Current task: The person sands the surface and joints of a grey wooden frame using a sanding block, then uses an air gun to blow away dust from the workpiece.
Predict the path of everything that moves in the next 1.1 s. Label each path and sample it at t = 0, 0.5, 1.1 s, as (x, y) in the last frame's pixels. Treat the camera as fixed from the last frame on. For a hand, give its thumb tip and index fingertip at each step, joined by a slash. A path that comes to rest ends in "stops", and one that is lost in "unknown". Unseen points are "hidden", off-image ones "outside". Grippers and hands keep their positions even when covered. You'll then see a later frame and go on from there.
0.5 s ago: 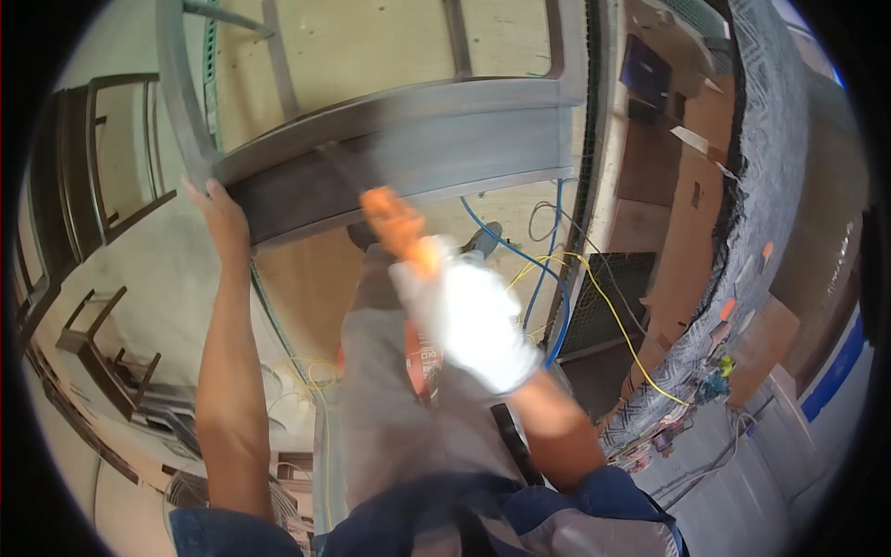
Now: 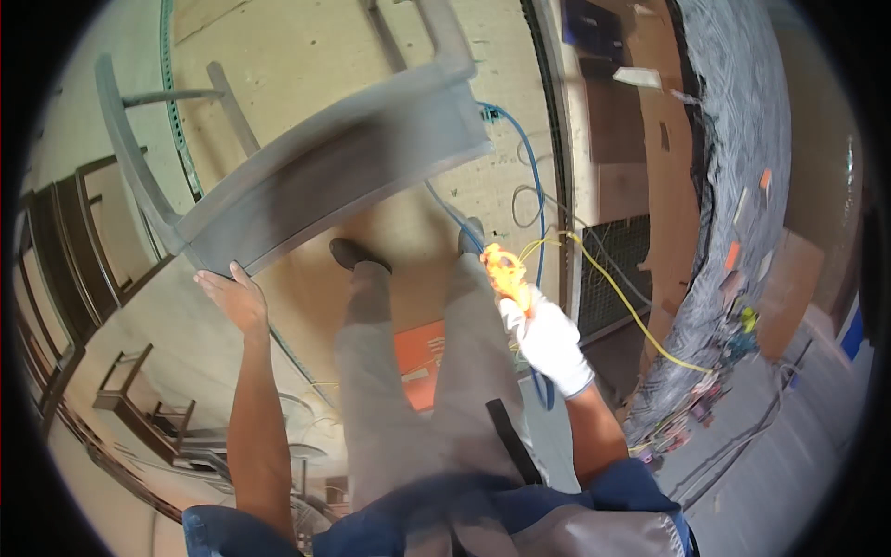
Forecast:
grey wooden frame: (331, 170) (321, 141) (321, 141)
orange air gun with blue hose: (505, 274) (536, 350) (714, 404)
left hand: (233, 263)/(199, 272) (413, 194)/(419, 229) (448, 278)/(435, 281)
right hand: (506, 302)/(522, 290) (539, 380)/(545, 366) (710, 405)/(707, 411)

